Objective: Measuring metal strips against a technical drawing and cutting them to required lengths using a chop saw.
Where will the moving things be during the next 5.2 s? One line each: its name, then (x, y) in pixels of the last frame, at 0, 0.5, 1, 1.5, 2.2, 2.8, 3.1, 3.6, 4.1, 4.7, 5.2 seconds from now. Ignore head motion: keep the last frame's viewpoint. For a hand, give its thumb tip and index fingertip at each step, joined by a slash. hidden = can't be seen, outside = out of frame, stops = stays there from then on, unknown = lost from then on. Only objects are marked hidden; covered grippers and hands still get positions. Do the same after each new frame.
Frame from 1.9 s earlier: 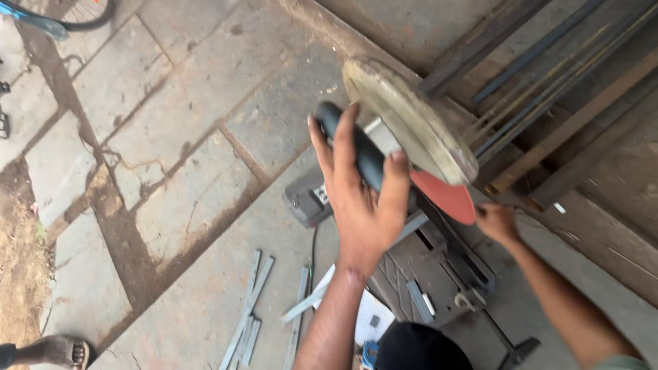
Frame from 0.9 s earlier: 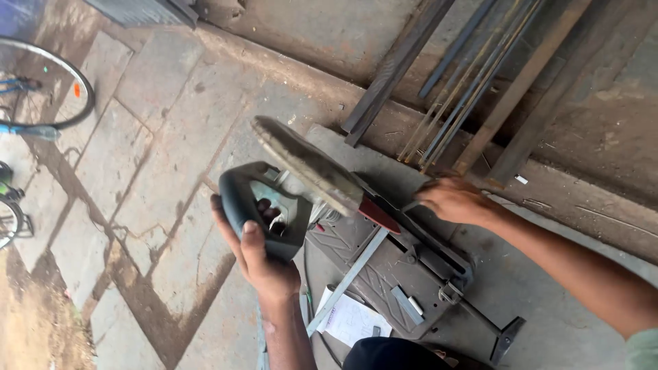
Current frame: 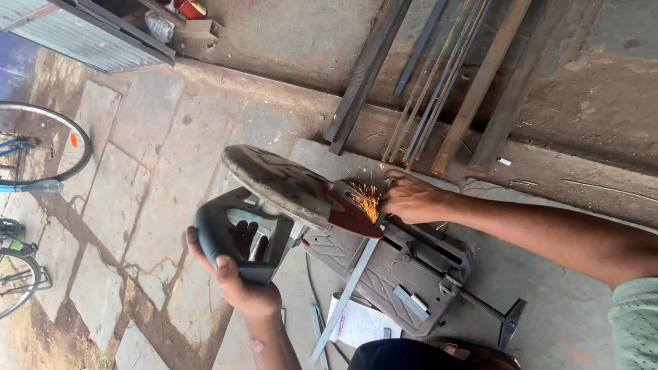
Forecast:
chop saw with red disc: (314, 216) (312, 225) (311, 223) (309, 215) (305, 211) (303, 208) (308, 206) (308, 205) (304, 204) (299, 200) (351, 185)
short flat metal piece: (381, 217) (405, 213) (390, 229) (396, 220) (455, 240) (409, 228) (393, 224) (412, 208) (393, 225) (452, 262) (356, 323)
left hand: (222, 259)/(188, 231) (232, 250)/(201, 225) (232, 247)/(198, 225) (240, 236)/(203, 216) (234, 232)/(195, 215) (235, 232)/(201, 216) (242, 226)/(210, 207) (243, 225)/(208, 206) (240, 226)/(204, 209) (230, 226)/(191, 211) (365, 322)/(366, 315)
right hand: (406, 206)/(401, 215) (411, 219)/(416, 205) (400, 233)/(397, 226) (404, 223)/(398, 215) (463, 238)/(452, 228) (418, 230)/(414, 225) (404, 227)/(400, 219) (416, 212)/(422, 194) (397, 223)/(391, 213) (452, 257)/(446, 250) (386, 273)/(385, 264)

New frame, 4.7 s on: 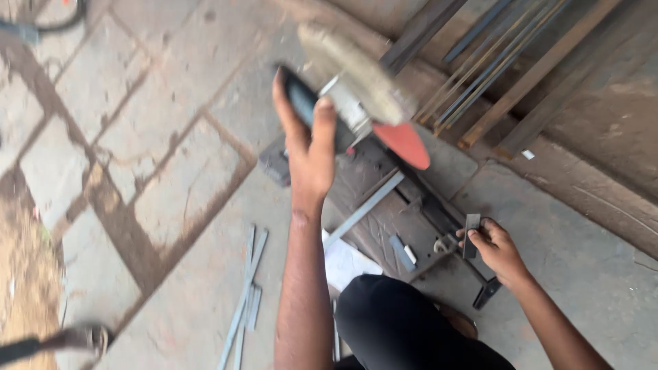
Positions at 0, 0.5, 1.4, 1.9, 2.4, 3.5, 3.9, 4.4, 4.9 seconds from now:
chop saw with red disc: (352, 128) (393, 139) (393, 139) (393, 139) (416, 102) (366, 134) (362, 136) (363, 133) (365, 129)
short flat metal piece: (472, 235) (355, 268) (312, 322) (313, 325) (315, 337) stops
short flat metal piece: (402, 253) (402, 253) (436, 246) (519, 218) hidden (453, 155) (456, 166) (452, 178) (472, 175)
left hand: (324, 102)/(281, 77) (363, 270)/(363, 266) (312, 330)/(308, 324) (248, 236)/(238, 226) (355, 95)/(343, 95) (336, 100)/(292, 71) (330, 101)/(285, 74) (332, 97)/(288, 72) (335, 97)/(291, 71)
right hand: (471, 231)/(466, 224) (399, 231)/(398, 224) (437, 241)/(437, 246) (516, 221)/(514, 219) unknown

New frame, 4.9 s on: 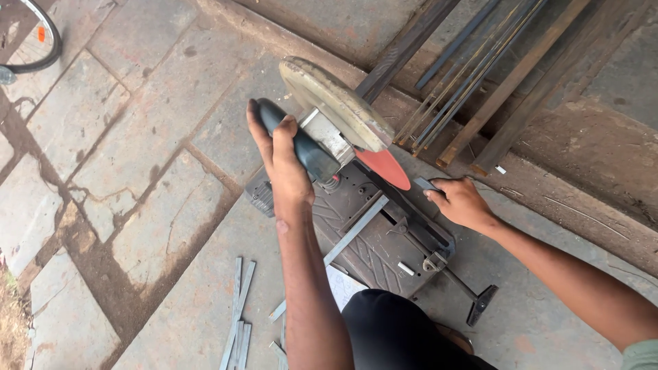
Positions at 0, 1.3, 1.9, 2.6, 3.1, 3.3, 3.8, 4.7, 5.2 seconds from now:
chop saw with red disc: (332, 149) (331, 148) (332, 148) (333, 147) (333, 147) (334, 145) (336, 145) (346, 175) (346, 175)
short flat metal piece: (427, 186) (447, 188) (412, 186) (417, 175) (416, 174) (424, 176) (415, 173) (392, 257) (282, 341)
left hand: (288, 124)/(251, 103) (285, 121)/(252, 101) (289, 120)/(256, 97) (289, 120)/(258, 97) (290, 119)/(260, 96) (290, 117)/(260, 95) (293, 116)/(263, 95) (376, 278)/(362, 267) (305, 338)/(300, 343)
right hand: (426, 193)/(428, 190) (443, 197)/(447, 192) (416, 191)/(412, 184) (425, 176)/(421, 172) (435, 178)/(426, 179) (438, 180)/(433, 175) (432, 175)/(420, 175) (409, 246)/(406, 243) (417, 268)/(416, 266)

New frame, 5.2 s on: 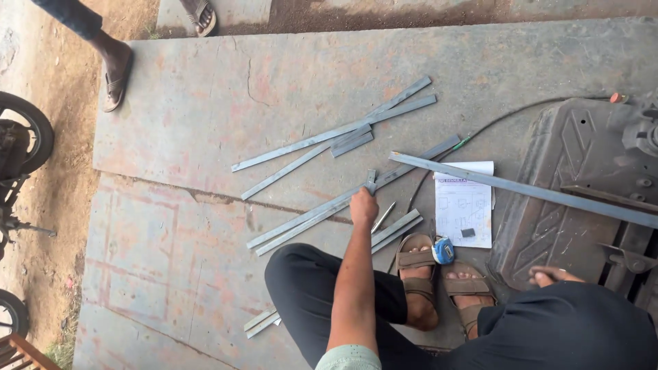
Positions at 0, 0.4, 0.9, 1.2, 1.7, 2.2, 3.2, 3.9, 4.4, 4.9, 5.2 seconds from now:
blue tape measure: (443, 251) (443, 251) (438, 246) (459, 259) (469, 286) (406, 219) (534, 207) (523, 212) (519, 210) (520, 210) (525, 206)
white chalk stick: (556, 273) (556, 273) (556, 273) (556, 273) (556, 273) (555, 276) (552, 282) (633, 256) (590, 241) outside outside
left hand: (375, 196)/(366, 193) (397, 210)/(390, 198) (443, 268)/(446, 243) (459, 272)/(459, 255) (478, 303)/(476, 273) (413, 220)/(409, 217) (536, 213)/(531, 211) (528, 220)/(522, 214) (528, 222)/(521, 214) (530, 216)/(523, 211) (536, 211)/(529, 206)
right hand: (538, 271)/(533, 266) (525, 279)/(521, 274) (505, 275)/(503, 269) (487, 282)/(484, 272) (481, 292)/(485, 284) (494, 207)/(499, 190) (533, 288)/(550, 278) (619, 257)/(629, 246) (585, 247)/(589, 239) (656, 253)/outside outside

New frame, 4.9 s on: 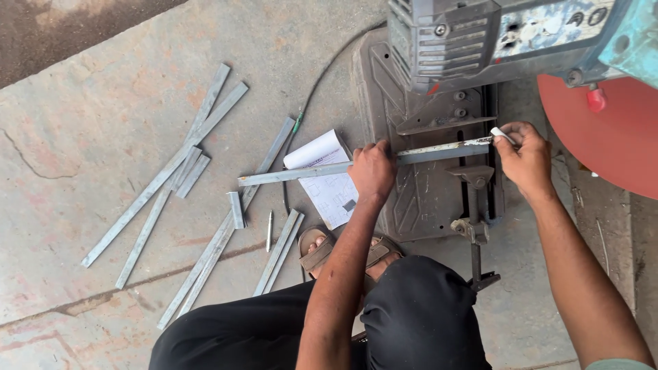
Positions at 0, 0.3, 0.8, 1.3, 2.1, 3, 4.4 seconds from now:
blue tape measure: (381, 154) (384, 148) (382, 149) (367, 150) (323, 170) (379, 154) (376, 155)
white chalk stick: (502, 136) (502, 126) (492, 130) (487, 135) (414, 147) (440, 228) (454, 160)
left hand: (393, 154)/(387, 150) (395, 147)/(389, 143) (392, 149)/(386, 146) (381, 150)/(374, 144) (341, 170)/(335, 170) (392, 156)/(387, 153) (394, 160)/(384, 147)
right hand: (499, 137)/(501, 130) (502, 132)/(504, 126) (495, 134)/(498, 128) (489, 147)/(479, 142) (413, 170)/(405, 159) (439, 232)/(437, 220) (445, 162)/(447, 153)

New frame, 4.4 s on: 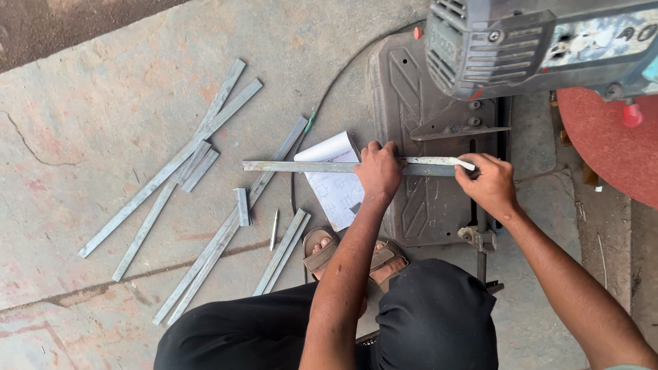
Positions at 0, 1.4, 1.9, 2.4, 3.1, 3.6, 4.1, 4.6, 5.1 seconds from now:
chop saw with red disc: (545, 77) (545, 77) (545, 77) (588, 72) (597, 147) (607, 127) (593, 134) (592, 132) (602, 128)
long flat metal strip: (355, 168) (355, 168) (389, 150) (390, 136) (399, 140) (387, 144) stops
blue tape measure: (388, 157) (389, 165) (343, 175) (307, 183) stops
white chalk stick: (465, 164) (431, 213) (437, 212) stops
left hand: (405, 162)/(394, 150) (409, 172)/(394, 148) (348, 163)/(340, 140) (367, 142)/(365, 136) (389, 134)/(387, 135) (383, 136)/(387, 137) stops
right hand: (456, 167)/(459, 158) (434, 221)/(438, 205) unknown

